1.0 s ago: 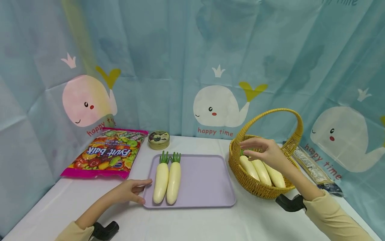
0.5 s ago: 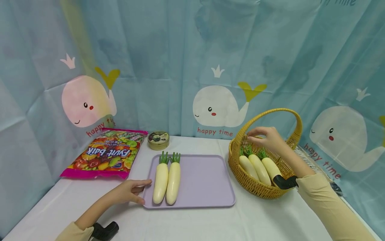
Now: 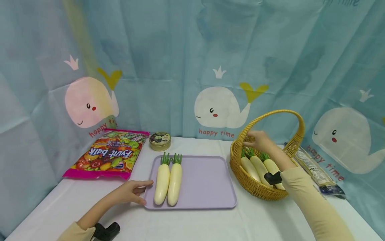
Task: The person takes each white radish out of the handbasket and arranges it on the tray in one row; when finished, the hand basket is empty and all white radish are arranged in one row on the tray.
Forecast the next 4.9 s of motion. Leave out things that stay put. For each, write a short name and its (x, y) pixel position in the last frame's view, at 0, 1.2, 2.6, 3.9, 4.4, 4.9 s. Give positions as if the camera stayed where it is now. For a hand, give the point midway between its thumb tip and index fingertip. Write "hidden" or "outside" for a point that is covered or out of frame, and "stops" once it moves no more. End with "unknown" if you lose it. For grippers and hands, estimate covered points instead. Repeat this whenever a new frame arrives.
white radish: (260, 169) (262, 168) (253, 165) (254, 159) (256, 168) (260, 179)
right hand: (241, 142) (236, 157) (241, 153) (247, 143) (249, 152) (252, 160)

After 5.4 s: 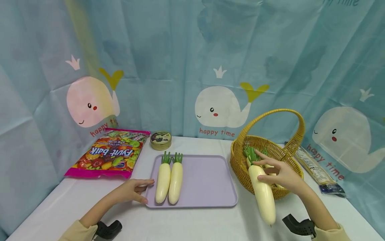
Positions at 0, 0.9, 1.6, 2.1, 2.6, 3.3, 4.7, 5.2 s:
white radish: (263, 193) (238, 193) (215, 182) (207, 180) (200, 180) (193, 182) (191, 181) (188, 181)
right hand: (253, 172) (226, 175) (205, 165) (197, 164) (190, 165) (183, 168) stops

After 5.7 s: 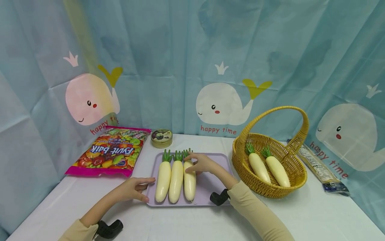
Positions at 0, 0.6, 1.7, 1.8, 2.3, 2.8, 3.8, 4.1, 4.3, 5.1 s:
right hand: (180, 167) (188, 160) (244, 146) (246, 143) (252, 137) (251, 130) (245, 144) (245, 152) (246, 158) (246, 159)

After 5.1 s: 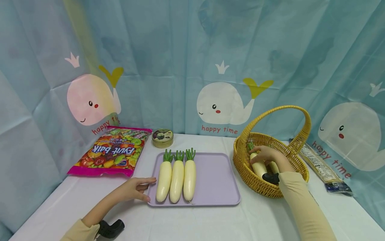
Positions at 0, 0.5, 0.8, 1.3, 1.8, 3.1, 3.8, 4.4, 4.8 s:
white radish: (259, 167) (260, 167) (260, 167) (261, 163) (259, 158) (255, 161) (260, 175) (266, 194) (258, 198)
right hand: (247, 159) (248, 158) (249, 157) (249, 150) (251, 144) (248, 143) (251, 154) (253, 170) (243, 173)

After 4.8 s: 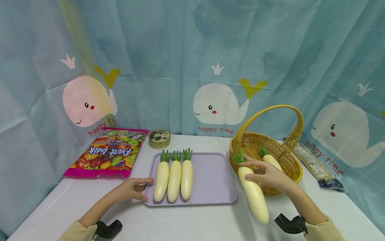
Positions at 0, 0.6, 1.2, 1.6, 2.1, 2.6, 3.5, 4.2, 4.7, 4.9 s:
white radish: (254, 194) (225, 184) (207, 177) (204, 178) (203, 179) stops
right hand: (240, 171) (213, 166) (197, 160) (194, 162) (192, 164) (192, 165) (192, 166) (191, 165) (192, 165) (194, 166)

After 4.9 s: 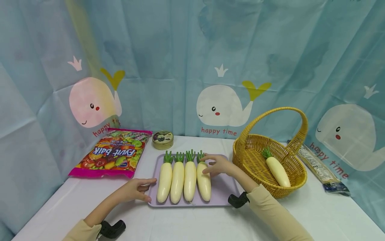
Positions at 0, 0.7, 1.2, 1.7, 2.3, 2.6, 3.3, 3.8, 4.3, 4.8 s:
white radish: (278, 172) (278, 172) (278, 172) (278, 172) (278, 172) (277, 169) (274, 168) (270, 167) (266, 159) (263, 153)
right hand: (197, 168) (226, 157) (256, 142) (263, 139) (261, 151) (262, 159) (262, 159) (261, 156) (257, 145) (257, 138)

